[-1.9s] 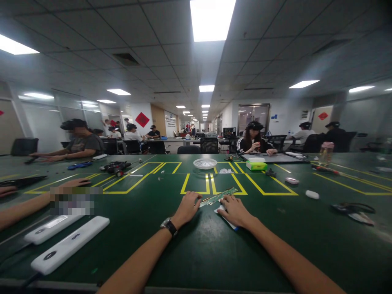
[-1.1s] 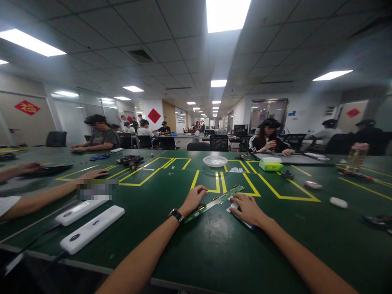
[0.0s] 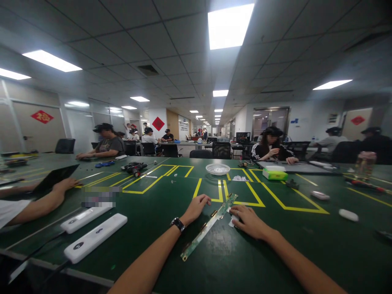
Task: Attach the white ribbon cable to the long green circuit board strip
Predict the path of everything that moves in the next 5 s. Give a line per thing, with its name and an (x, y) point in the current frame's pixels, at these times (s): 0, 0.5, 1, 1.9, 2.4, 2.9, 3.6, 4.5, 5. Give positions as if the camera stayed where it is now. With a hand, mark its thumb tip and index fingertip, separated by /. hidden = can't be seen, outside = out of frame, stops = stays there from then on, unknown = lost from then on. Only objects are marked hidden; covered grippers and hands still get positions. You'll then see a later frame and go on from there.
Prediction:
long green circuit board strip: (214, 219) (214, 226) (217, 225) (217, 214) (215, 210) (210, 221) (211, 227) (211, 237) (208, 240)
white ribbon cable: (233, 223) (231, 227) (233, 228) (238, 224) (237, 226) (247, 238) (241, 242) (242, 246) (243, 246)
left hand: (208, 196)/(211, 202) (211, 201)/(213, 205) (212, 205)/(214, 206) (216, 219)/(218, 213) (216, 216)/(217, 203) (216, 201)/(215, 208) unknown
right hand: (234, 221)/(229, 212) (233, 225)/(225, 215) (235, 223)/(227, 214) (238, 221)/(233, 214) (234, 223)/(231, 213) (231, 217)/(233, 218) (230, 212)/(231, 218) stops

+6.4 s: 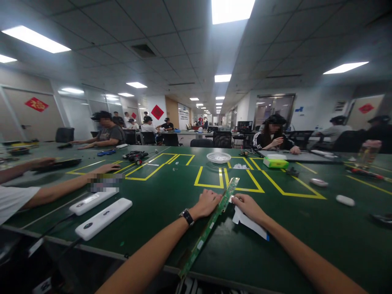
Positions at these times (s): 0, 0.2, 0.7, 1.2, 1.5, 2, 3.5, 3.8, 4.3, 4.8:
long green circuit board strip: (217, 212) (222, 207) (221, 209) (234, 191) (226, 193) (234, 191) (224, 195) (221, 198) (223, 198) (218, 207)
white ribbon cable: (248, 222) (251, 219) (251, 219) (261, 213) (242, 214) (254, 210) (249, 214) (246, 213) (242, 215) (239, 213)
left hand: (221, 195)/(219, 204) (213, 189)/(212, 194) (214, 192)/(213, 193) (215, 191)/(215, 192) (213, 188)/(214, 190) (213, 188)/(213, 189) (215, 191)/(215, 194) (213, 189)/(214, 192) (220, 202)/(223, 198) (221, 200)/(217, 205)
right hand: (232, 197)/(232, 204) (240, 194)/(241, 200) (239, 203)/(234, 201) (251, 195)/(253, 196) (237, 201)/(236, 200) (248, 197)/(248, 199) (241, 200)/(240, 196) (238, 203)/(234, 197) (236, 206)/(231, 200) (236, 204)/(232, 195)

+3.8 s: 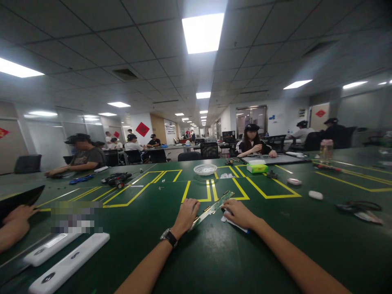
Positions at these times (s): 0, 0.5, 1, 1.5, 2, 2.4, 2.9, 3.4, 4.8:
long green circuit board strip: (208, 212) (210, 212) (207, 222) (209, 221) (213, 227) (213, 227) (213, 227) (206, 227) (199, 235)
white ribbon cable: (234, 224) (230, 226) (228, 224) (230, 227) (231, 230) (232, 232) (226, 233) (229, 234) (228, 240)
left hand: (199, 203)/(201, 206) (207, 217)/(210, 211) (208, 213)/(205, 220) (210, 222)/(215, 216) (211, 227)/(215, 212) (214, 220)/(210, 204) (213, 221)/(212, 210) (214, 219)/(209, 202) (210, 206)/(211, 206)
right hand: (225, 214)/(221, 209) (224, 217)/(219, 212) (223, 215)/(219, 207) (222, 215)/(220, 211) (222, 217)/(221, 213) (220, 220)/(217, 214) (218, 218)/(218, 215) (216, 215)/(218, 214) (213, 210)/(219, 217)

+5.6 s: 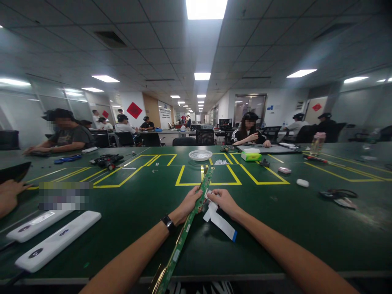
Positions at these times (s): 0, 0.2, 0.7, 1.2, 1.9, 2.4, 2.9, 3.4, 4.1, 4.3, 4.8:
long green circuit board strip: (193, 214) (193, 214) (194, 212) (195, 212) (197, 214) (201, 207) (207, 198) (204, 198) (205, 195) (206, 194) (204, 200)
white ribbon cable: (220, 221) (221, 221) (221, 221) (223, 220) (227, 220) (228, 212) (239, 204) (233, 206) stops
left hand: (204, 190)/(206, 189) (205, 190)/(206, 190) (205, 190)/(206, 190) (205, 190)/(207, 191) (207, 195)/(211, 195) (199, 188)/(201, 188) (196, 187)/(198, 183) (196, 190)/(199, 186) (197, 192)/(199, 189) (196, 192)/(199, 189) (194, 189)/(197, 186)
right hand: (207, 194)/(212, 200) (207, 194)/(212, 201) (208, 194)/(212, 201) (208, 194)/(210, 201) (208, 196)/(211, 205) (214, 190)/(216, 198) (232, 187)/(233, 191) (225, 193)/(224, 191) (226, 191)/(222, 190) (227, 191)/(224, 188) (224, 194)/(220, 192)

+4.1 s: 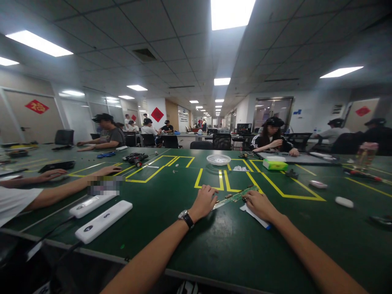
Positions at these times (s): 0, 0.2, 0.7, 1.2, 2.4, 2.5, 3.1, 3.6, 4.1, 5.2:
long green circuit board strip: (224, 202) (225, 201) (223, 206) (226, 208) (227, 210) (231, 207) (229, 203) (233, 200) (230, 203) (214, 214)
white ribbon cable: (255, 216) (255, 216) (255, 219) (255, 218) (246, 210) (251, 208) (246, 205) (250, 203) (246, 204) (241, 215)
left hand: (217, 197)/(218, 194) (216, 197)/(218, 194) (214, 194)/(217, 191) (212, 193)/(215, 188) (212, 194)/(215, 188) (212, 193)/(215, 188) (214, 195)/(216, 192) (214, 195)/(216, 194) (214, 195)/(216, 195) (221, 207)/(226, 208)
right hand: (247, 200)/(242, 198) (247, 200)/(244, 197) (245, 203)/(240, 201) (244, 203)/(239, 200) (243, 201)/(243, 202) (248, 199)/(248, 200) (245, 199)/(244, 197) (251, 198)/(249, 196) (246, 199)/(243, 196) (238, 205)/(236, 205)

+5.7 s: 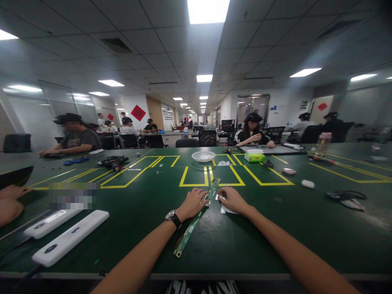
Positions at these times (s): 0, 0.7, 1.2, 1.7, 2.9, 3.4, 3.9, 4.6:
long green circuit board strip: (201, 212) (199, 214) (198, 215) (197, 214) (200, 217) (201, 218) (203, 210) (212, 204)
white ribbon cable: (227, 210) (231, 213) (222, 222) (224, 227) (229, 225) (232, 226) (230, 221) (240, 208)
left hand: (208, 201)/(210, 193) (207, 207)/(210, 188) (210, 203)/(211, 189) (207, 189)/(209, 190) (211, 194)/(213, 196) (212, 198)/(215, 197) (209, 191)/(214, 197) (203, 191)/(204, 188)
right hand: (220, 198)/(220, 197) (219, 197)/(217, 189) (214, 201)/(214, 194) (212, 200)/(213, 198) (211, 197)/(212, 198) (211, 200)/(210, 189) (211, 196)/(213, 185) (229, 191)/(228, 193)

